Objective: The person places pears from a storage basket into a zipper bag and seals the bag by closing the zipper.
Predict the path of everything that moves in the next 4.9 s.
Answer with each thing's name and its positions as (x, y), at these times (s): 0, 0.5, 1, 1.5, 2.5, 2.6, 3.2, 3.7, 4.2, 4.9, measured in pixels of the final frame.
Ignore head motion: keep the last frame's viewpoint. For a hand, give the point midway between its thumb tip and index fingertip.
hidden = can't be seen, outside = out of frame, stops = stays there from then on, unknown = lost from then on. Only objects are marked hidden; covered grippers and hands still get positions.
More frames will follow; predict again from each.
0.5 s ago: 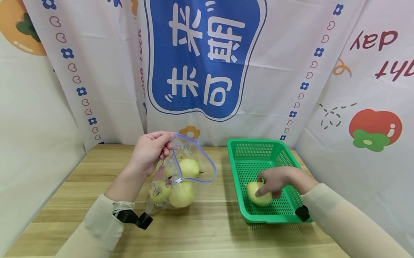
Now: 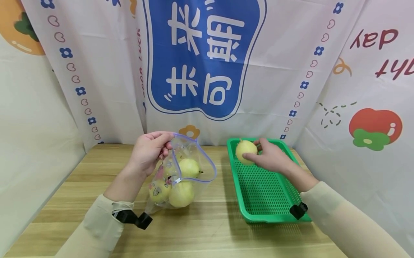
yellow pear: (246, 152) (216, 140) (176, 161) (167, 168) hidden hidden hidden hidden hidden hidden
clear zipper bag with pears: (179, 176) (179, 175) (175, 173) (174, 173) (180, 181) (181, 180) (197, 177) (198, 182) stops
left hand: (170, 136) (169, 136) (161, 133) (159, 133) (165, 148) (168, 145) (186, 139) (186, 150) (162, 148) (173, 160)
right hand: (242, 151) (213, 138) (189, 145) (214, 143) (225, 148) (226, 149) (224, 152) (222, 163) stops

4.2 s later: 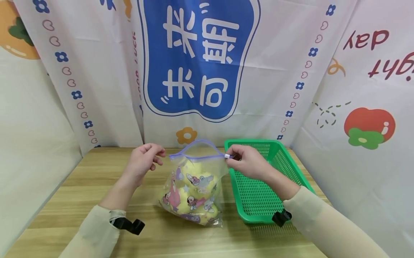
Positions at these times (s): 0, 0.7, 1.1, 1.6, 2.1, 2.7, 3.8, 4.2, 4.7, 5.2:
left hand: (159, 150) (170, 162) (171, 161) (152, 155) (146, 160) (142, 165) (223, 160) (228, 161) (213, 161) (180, 162)
right hand: (222, 162) (222, 162) (222, 162) (226, 161) (228, 160) (232, 162) stops

